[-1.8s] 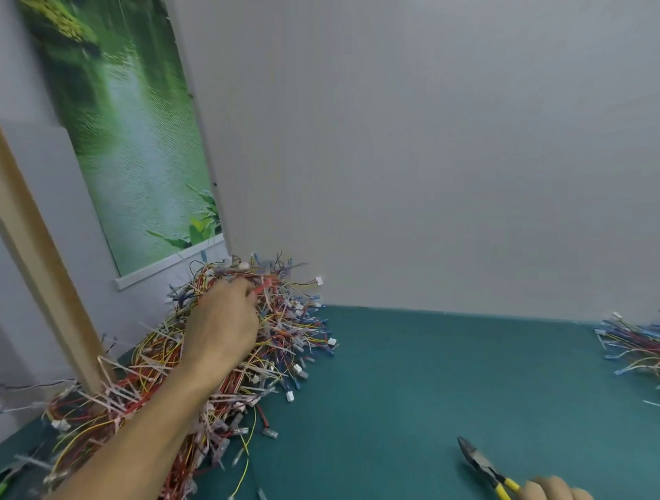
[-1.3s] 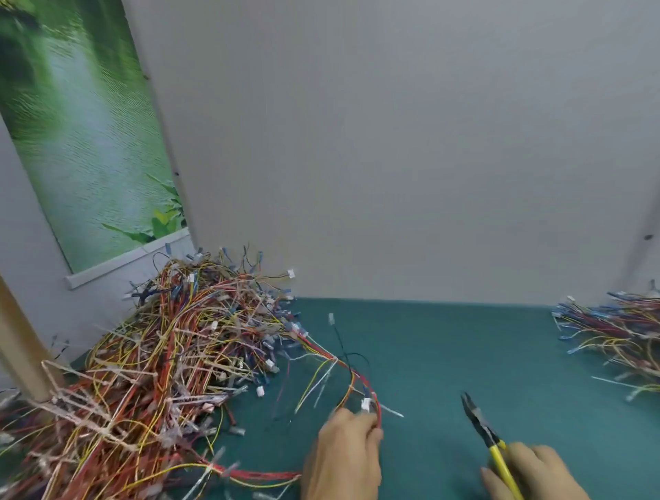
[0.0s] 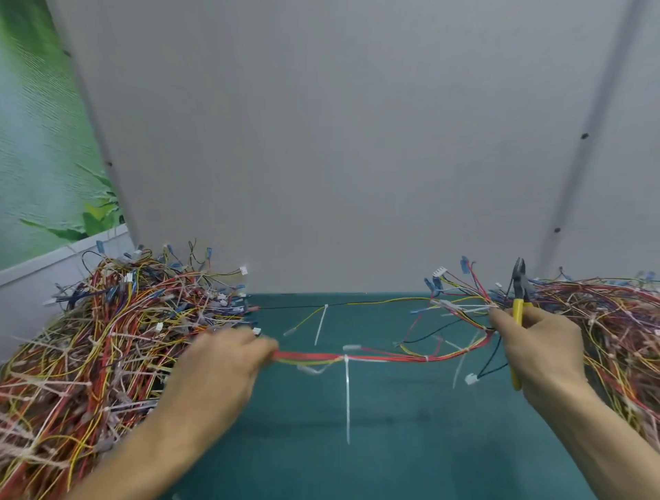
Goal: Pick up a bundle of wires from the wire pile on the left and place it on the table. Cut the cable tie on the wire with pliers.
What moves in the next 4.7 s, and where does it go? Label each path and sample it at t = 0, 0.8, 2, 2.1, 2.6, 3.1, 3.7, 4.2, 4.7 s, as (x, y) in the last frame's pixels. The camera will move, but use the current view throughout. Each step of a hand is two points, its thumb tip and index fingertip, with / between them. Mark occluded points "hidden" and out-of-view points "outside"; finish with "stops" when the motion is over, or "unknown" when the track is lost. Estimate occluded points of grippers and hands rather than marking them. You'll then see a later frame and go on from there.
yellow-handled cutting pliers: (520, 300) (562, 428) (468, 393) (463, 396) (459, 418) (461, 380) (443, 345) (486, 409) (494, 383)
multicolored wire bundle: (402, 358) outside outside outside outside outside outside outside (356, 419)
left hand: (269, 352)/(274, 351) (284, 406)/(289, 369) (310, 397)/(311, 396) (308, 400)/(303, 400) (336, 419)/(322, 421) (345, 399)/(328, 396) (385, 420)/(366, 416) (350, 499)/(350, 495) (315, 410)/(316, 409)
right hand: (487, 305)/(495, 328) (521, 435)/(570, 466) (455, 418)/(481, 427) (454, 431)/(475, 434) (451, 444)/(477, 446) (448, 394)/(477, 404) (444, 355)/(445, 359) (463, 426)/(509, 432) (486, 395)/(502, 417)

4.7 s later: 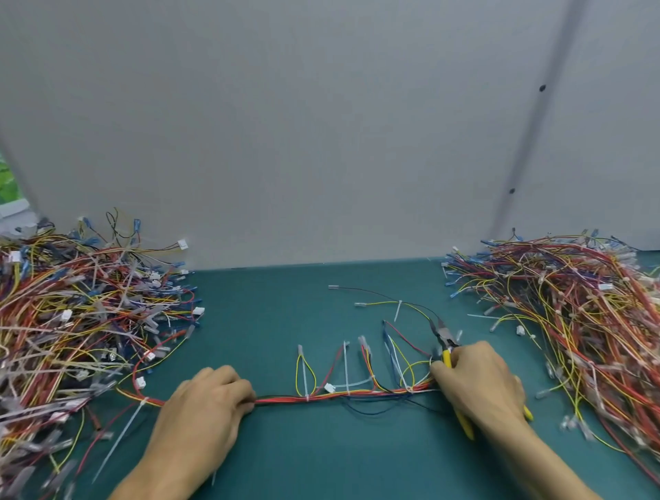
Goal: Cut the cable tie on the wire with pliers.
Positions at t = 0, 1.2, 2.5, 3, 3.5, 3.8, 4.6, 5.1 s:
yellow-handled cutting pliers: (449, 347) (426, 374) (404, 358) (406, 365) (416, 364) (446, 340) (428, 405) (428, 406)
multicolored wire bundle: (307, 398) (303, 408) (285, 429) (274, 431) (271, 448) stops
left hand: (261, 393)/(263, 392) (331, 398)/(333, 386) (381, 396)/(363, 367) (370, 383)/(388, 363) (376, 383)/(370, 394) (378, 391)/(378, 393) (373, 384)/(376, 402) (380, 390)/(382, 405)
right hand: (441, 360)/(456, 380) (414, 390)/(428, 398) (383, 377)/(410, 375) (386, 381)/(413, 379) (396, 387)/(417, 385) (442, 364)/(450, 357) (440, 403)/(420, 391) (432, 396)/(418, 391)

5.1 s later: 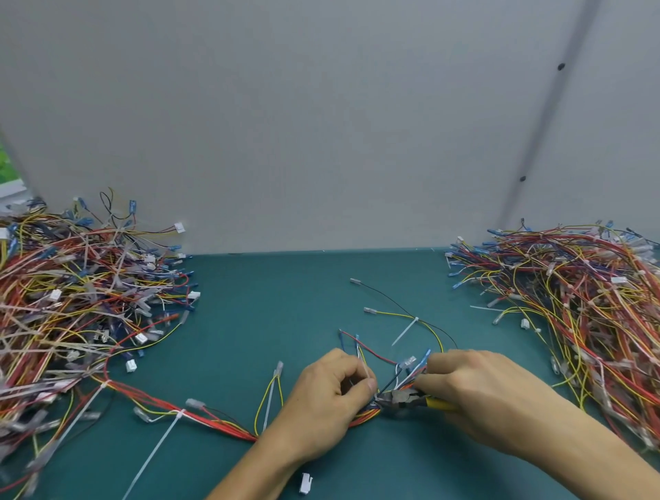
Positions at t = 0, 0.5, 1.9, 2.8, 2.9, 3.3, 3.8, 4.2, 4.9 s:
yellow-handled cutting pliers: (424, 398) (426, 405) (376, 382) (382, 386) (383, 392) (384, 394) (394, 383) (409, 398) (391, 426)
multicolored wire bundle: (260, 439) (262, 439) (272, 418) (279, 421) (271, 435) (281, 440) (272, 456) stops
white cable tie tails: hidden hidden (314, 368) (285, 366) (288, 369) (308, 410) hidden hidden hidden
left hand: (374, 381)/(375, 396) (377, 380)/(378, 394) (315, 358)/(322, 370) (301, 377)/(340, 365) (301, 394)/(339, 373) (345, 407)/(353, 398) (343, 392)/(345, 402) (341, 386)/(341, 394) (344, 390)/(343, 395)
right hand: (429, 389)/(415, 382) (432, 395)/(419, 386) (364, 401)/(371, 393) (368, 405)/(377, 396) (367, 413)/(377, 399) (366, 419)/(376, 402) (381, 399)/(366, 373) (398, 416)/(406, 395) (394, 434)/(416, 432)

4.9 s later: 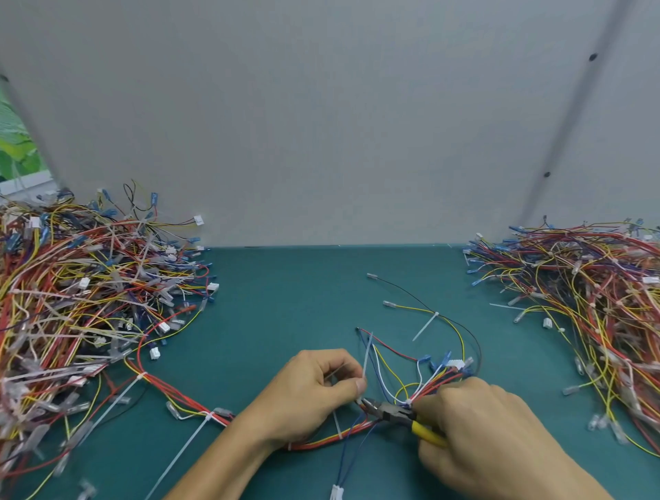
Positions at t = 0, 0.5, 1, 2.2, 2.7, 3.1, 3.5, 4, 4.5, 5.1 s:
yellow-handled cutting pliers: (412, 421) (408, 422) (405, 423) (371, 425) (374, 414) (427, 371) (414, 392) (403, 418) (398, 417) (389, 414)
multicolored wire bundle: (290, 446) (289, 447) (290, 447) (295, 413) (308, 405) (311, 407) (313, 411) (314, 413) (312, 413) (306, 410)
white cable tie tails: hidden (335, 379) (348, 371) hidden hidden hidden hidden hidden hidden (320, 357)
left hand: (365, 384)/(363, 389) (369, 385)/(366, 391) (363, 372)/(359, 384) (341, 396)/(315, 421) (349, 393)/(346, 399) (349, 387)/(348, 398) (350, 387)/(350, 395) (351, 388)/(349, 398) (351, 387)/(349, 398) (334, 368)/(336, 371)
right hand: (415, 429)/(439, 428) (409, 427)/(421, 416) (415, 421)/(415, 417) (379, 373)/(383, 407) (381, 394)/(371, 396) (393, 376)/(396, 352) (424, 409)/(408, 386) (426, 429)/(427, 425) (414, 419)/(416, 415) (402, 418)/(396, 407)

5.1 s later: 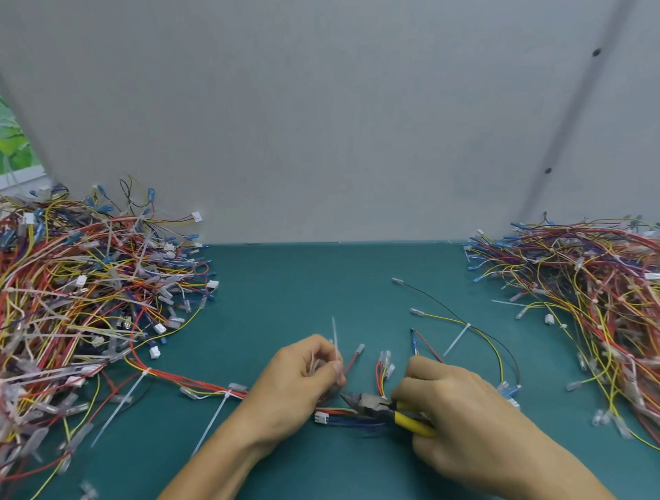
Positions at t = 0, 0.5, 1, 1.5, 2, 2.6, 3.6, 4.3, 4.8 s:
yellow-handled cutting pliers: (396, 412) (394, 389) (355, 422) (361, 428) (357, 422) (352, 418) (392, 404) (363, 388) (333, 389)
multicolored wire bundle: (315, 408) (315, 408) (311, 408) (307, 414) (307, 414) (306, 415) (342, 404) (369, 397) (357, 398)
white cable tie tails: (325, 355) (283, 357) (304, 357) (283, 358) (282, 364) (281, 363) (276, 336) (273, 345) (271, 352)
left hand: (339, 366)/(341, 369) (284, 360)/(285, 349) (322, 369)/(305, 377) (313, 376)/(307, 380) (310, 387)/(309, 386) (313, 390)/(312, 391) (293, 345)/(300, 338) (290, 401)/(311, 365) (284, 363)/(284, 373)
right hand: (409, 416)/(402, 405) (405, 405)/(385, 376) (369, 424)/(365, 412) (371, 435)/(391, 435) (365, 429)/(380, 423) (367, 419)/(371, 412) (412, 402)/(410, 397) (363, 389)/(355, 368) (338, 388)/(335, 375)

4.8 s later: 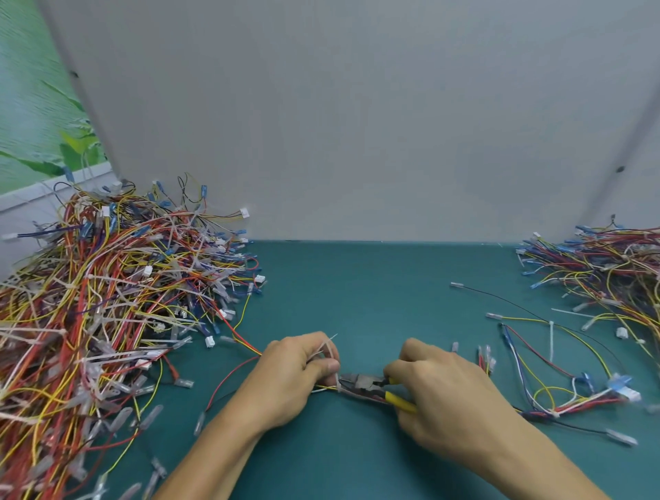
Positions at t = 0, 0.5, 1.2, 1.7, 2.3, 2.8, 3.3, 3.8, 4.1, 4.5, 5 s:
yellow-handled cutting pliers: (386, 391) (381, 396) (381, 398) (368, 390) (441, 395) (434, 402) (375, 405) (371, 407) (370, 408) (370, 408) (568, 363)
multicolored wire bundle: (412, 402) (414, 403) (414, 405) (419, 403) (491, 433) (502, 444) (524, 453) (519, 452) (519, 452) (517, 450) (513, 448)
white cable tie tails: (323, 348) (323, 349) (324, 351) (246, 315) (286, 351) (317, 353) (311, 356) (311, 356) (311, 356) (306, 350) (305, 351)
left hand: (335, 361)/(336, 370) (336, 360)/(335, 370) (336, 362)/(333, 372) (258, 325)/(267, 313) (299, 361)/(313, 346) (334, 359)/(329, 383) (334, 368)/(320, 388) (334, 370)/(316, 389) (334, 369)/(315, 384) (325, 357)/(312, 374) (318, 354)/(335, 342)
right hand: (392, 390)/(387, 376) (389, 396)/(394, 396) (397, 401)/(397, 402) (368, 391)/(371, 377) (455, 418)/(444, 401) (432, 426)/(436, 413) (366, 406)/(393, 407) (370, 405)/(383, 403) (368, 402)/(380, 399) (369, 407)/(383, 407) (546, 357)/(581, 358)

